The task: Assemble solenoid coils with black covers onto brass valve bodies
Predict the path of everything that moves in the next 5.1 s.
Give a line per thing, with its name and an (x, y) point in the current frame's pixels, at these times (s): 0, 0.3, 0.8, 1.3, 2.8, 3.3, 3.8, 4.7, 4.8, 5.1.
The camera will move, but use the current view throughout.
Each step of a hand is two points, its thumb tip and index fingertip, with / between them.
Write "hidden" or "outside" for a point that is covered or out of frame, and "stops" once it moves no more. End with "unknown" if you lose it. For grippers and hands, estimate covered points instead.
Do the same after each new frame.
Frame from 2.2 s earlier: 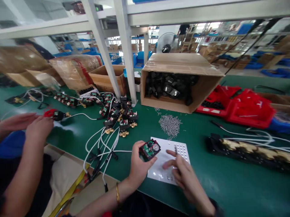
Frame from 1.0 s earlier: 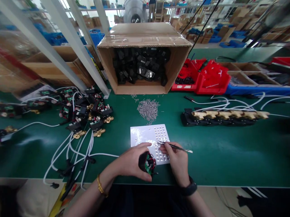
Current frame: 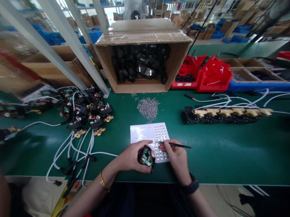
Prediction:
black actuator with brass valve and white cable: (147, 157) (140, 137) (143, 138) (143, 136) (144, 135) hidden hidden (144, 136) stops
black metal tweezers: (176, 145) (175, 141) (165, 139) (164, 138) (168, 85) (144, 78) (158, 78) (166, 93) (184, 100) (209, 144)
black plastic cover: hidden hidden hidden hidden hidden hidden hidden (165, 96) (173, 105) (184, 141)
left hand: (151, 174)/(152, 143) (146, 148)/(137, 129) (147, 148)/(139, 131) (148, 147)/(137, 128) (143, 143)/(144, 134) unknown
right hand: (164, 141)/(166, 142) (167, 139)/(168, 138) (157, 137)/(157, 138) (156, 137)/(156, 136) (160, 89)/(157, 88) (147, 82)/(148, 78) (154, 86)/(158, 82) (164, 99)/(165, 100) (173, 105)/(174, 108) (194, 148)/(198, 144)

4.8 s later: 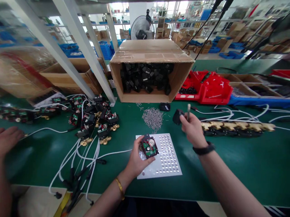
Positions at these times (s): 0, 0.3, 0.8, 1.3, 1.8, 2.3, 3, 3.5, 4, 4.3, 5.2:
black actuator with brass valve and white cable: (149, 147) (149, 147) (156, 157) (158, 154) (160, 156) (151, 149) (152, 144) (150, 152) (150, 152) (150, 152) (151, 155)
black metal tweezers: (188, 113) (215, 159) (193, 153) (167, 146) (170, 146) (167, 146) (165, 144) (166, 139) (167, 135) (167, 133) (163, 146)
black plastic cover: (178, 117) (190, 154) (183, 149) (164, 155) (167, 156) (155, 151) (154, 147) hidden hidden hidden hidden
left hand: (153, 158)/(144, 138) (153, 157)/(146, 138) (163, 169)/(154, 144) (164, 168)/(158, 143) (168, 170)/(159, 141) (157, 163)/(151, 138) (144, 143)/(145, 132) (138, 119)/(139, 119) (144, 117)/(143, 116) (140, 116)/(140, 117) (143, 150)/(146, 152)
right hand: (178, 117)/(179, 120) (200, 162)/(204, 157) (185, 144)/(174, 145) (165, 155)/(160, 143) (169, 152)/(161, 144) (155, 153)/(152, 148) (153, 154)/(152, 142) (169, 153)/(160, 148) (168, 121)/(167, 122) (164, 134)/(161, 136) (160, 146)/(155, 148)

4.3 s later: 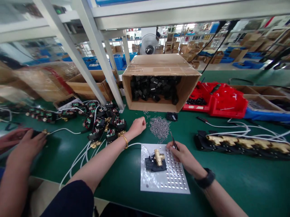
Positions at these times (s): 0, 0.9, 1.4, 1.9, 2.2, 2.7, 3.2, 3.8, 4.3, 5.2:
black actuator with brass valve and white cable: (155, 162) (157, 165) (158, 171) (158, 172) (158, 175) (159, 169) (160, 170) (159, 171) stops
black metal tweezers: (174, 143) (169, 157) (180, 157) (165, 135) (185, 162) (182, 175) (184, 170) (180, 180) (202, 202) (146, 190)
left hand: (147, 124)/(147, 125) (149, 159)/(151, 161) (148, 165)/(152, 169) (147, 170)/(157, 164) (148, 173)/(154, 172) (149, 166)/(151, 169) (145, 161)/(146, 160) (150, 169)/(152, 168) (142, 172)/(145, 174) (173, 144)/(176, 146)
right hand: (171, 144)/(168, 146) (166, 157)/(161, 158) (170, 156)/(167, 156) (167, 139)/(166, 140) (176, 162)/(174, 161) (170, 175)/(170, 174) (173, 170)/(174, 170) (171, 181)/(171, 172) (172, 189)/(174, 183) (127, 198)/(134, 168)

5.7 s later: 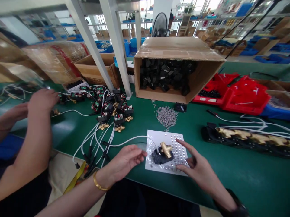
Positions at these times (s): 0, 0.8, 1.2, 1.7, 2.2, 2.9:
left hand: (143, 147)/(139, 150) (154, 141)/(154, 140) (156, 144)/(158, 146) (148, 132)/(151, 138) (151, 99)/(150, 97) (155, 157)/(156, 159)
right hand: (177, 163)/(177, 142) (165, 161)/(166, 146) (166, 161)/(166, 146) (166, 162)/(167, 146) (167, 163)/(167, 145) (165, 156)/(168, 143)

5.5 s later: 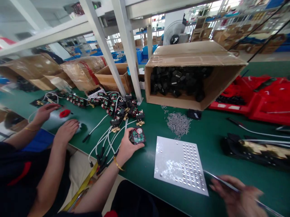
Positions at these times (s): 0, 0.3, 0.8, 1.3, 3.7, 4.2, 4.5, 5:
black actuator with brass valve and white cable: (137, 136) (164, 169) (177, 182) (175, 178) hidden (153, 145) (156, 147) (167, 158)
black metal tweezers: hidden (212, 180) (211, 178) (211, 178) hidden hidden hidden (185, 159)
left hand: (143, 144)/(134, 129) (169, 188)/(166, 162) (179, 203)/(185, 163) (178, 198)/(183, 162) unknown

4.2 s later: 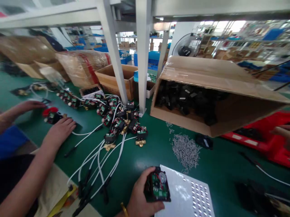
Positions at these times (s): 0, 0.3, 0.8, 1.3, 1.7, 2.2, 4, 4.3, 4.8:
black actuator with brass valve and white cable: (158, 185) (165, 195) (178, 216) outside (177, 214) (178, 199) outside (181, 208) (181, 202)
left hand: (164, 208)/(154, 169) outside/(167, 182) outside/(179, 195) outside/(184, 202) outside/(177, 197) outside/(175, 184) outside/(188, 203) outside/(181, 192) outside/(179, 186)

